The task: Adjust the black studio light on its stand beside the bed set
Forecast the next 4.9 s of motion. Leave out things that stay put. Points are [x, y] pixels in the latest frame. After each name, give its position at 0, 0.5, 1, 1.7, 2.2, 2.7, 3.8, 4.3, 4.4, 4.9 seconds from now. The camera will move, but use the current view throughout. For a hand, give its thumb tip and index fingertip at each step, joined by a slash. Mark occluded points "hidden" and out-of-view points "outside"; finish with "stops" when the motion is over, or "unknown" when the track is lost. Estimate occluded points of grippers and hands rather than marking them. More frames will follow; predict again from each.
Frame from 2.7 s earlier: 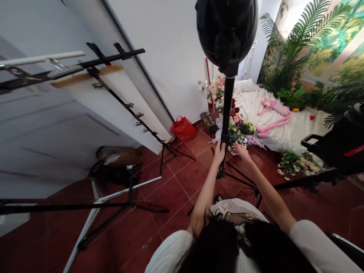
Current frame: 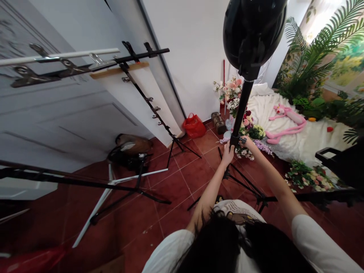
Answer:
glossy black domed lamp on stand: [245, 97] [245, 96] [245, 96] [247, 95] [250, 74] [255, 57] stops

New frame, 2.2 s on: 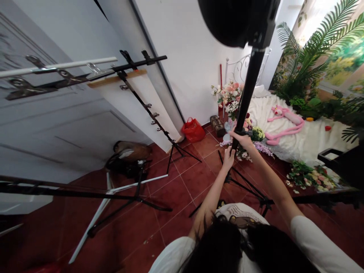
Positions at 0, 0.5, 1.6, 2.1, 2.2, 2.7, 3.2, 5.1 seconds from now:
black studio light with red label on stand: [350, 164] [350, 164] [350, 164] [350, 164] [350, 164] [350, 164] [350, 164] outside
glossy black domed lamp on stand: [250, 80] [255, 64] [255, 63] [254, 63] [255, 63] [256, 64] [255, 62] [254, 102]
right hand: [227, 130]/[232, 135] [231, 135]/[233, 132] [237, 143]/[236, 143] [233, 143]/[236, 143] [233, 144]/[236, 144] [240, 144]/[234, 151] [239, 143]/[237, 150] [323, 206]/[318, 210]

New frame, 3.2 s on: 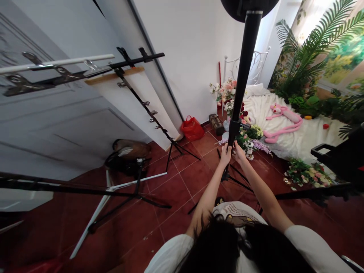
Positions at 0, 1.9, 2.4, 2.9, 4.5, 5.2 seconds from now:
black studio light with red label on stand: [346, 156] outside outside outside outside outside
glossy black domed lamp on stand: [246, 58] [245, 97] stops
left hand: [231, 144]/[233, 146] [332, 187]/[327, 190] unknown
right hand: [236, 140]/[234, 147] [316, 200]/[311, 204] [327, 203]/[318, 206] [321, 199]/[317, 211] [362, 163]/outside outside

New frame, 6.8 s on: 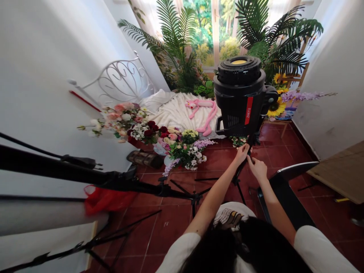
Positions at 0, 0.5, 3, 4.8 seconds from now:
black studio light with red label on stand: [240, 97] [240, 96] [225, 130] [225, 130]
glossy black domed lamp on stand: [40, 165] [40, 165] outside outside
left hand: [249, 143]/[250, 150] [249, 143]/[251, 150] [151, 188]/[164, 182] [150, 189]/[163, 181]
right hand: [247, 157]/[250, 165] [250, 154]/[251, 166] [173, 171]/[183, 179] unknown

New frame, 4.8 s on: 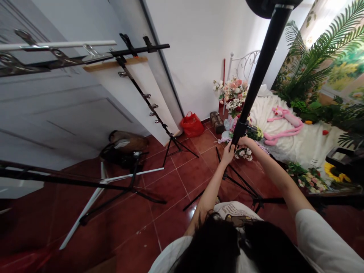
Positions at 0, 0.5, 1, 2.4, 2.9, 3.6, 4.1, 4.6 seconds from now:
glossy black domed lamp on stand: [263, 59] [262, 58] [261, 59] [263, 60] [265, 58] [249, 103] stops
left hand: [233, 144]/[236, 147] [234, 144]/[236, 147] [234, 144]/[235, 148] [233, 144]/[236, 147] [234, 144]/[236, 146] [238, 151]/[234, 145] stops

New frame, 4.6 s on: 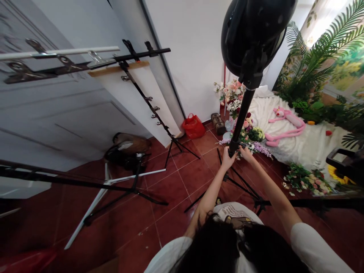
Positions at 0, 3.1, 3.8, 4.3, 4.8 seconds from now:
black studio light with red label on stand: [353, 165] [353, 165] outside outside outside
glossy black domed lamp on stand: [246, 105] [227, 100] stops
left hand: [238, 152]/[232, 150] [341, 203]/[332, 207] [338, 203]/[330, 206] stops
right hand: [236, 144]/[236, 146] [321, 231]/[315, 227] [320, 211]/[313, 222] [316, 207]/[315, 220] [348, 204]/outside

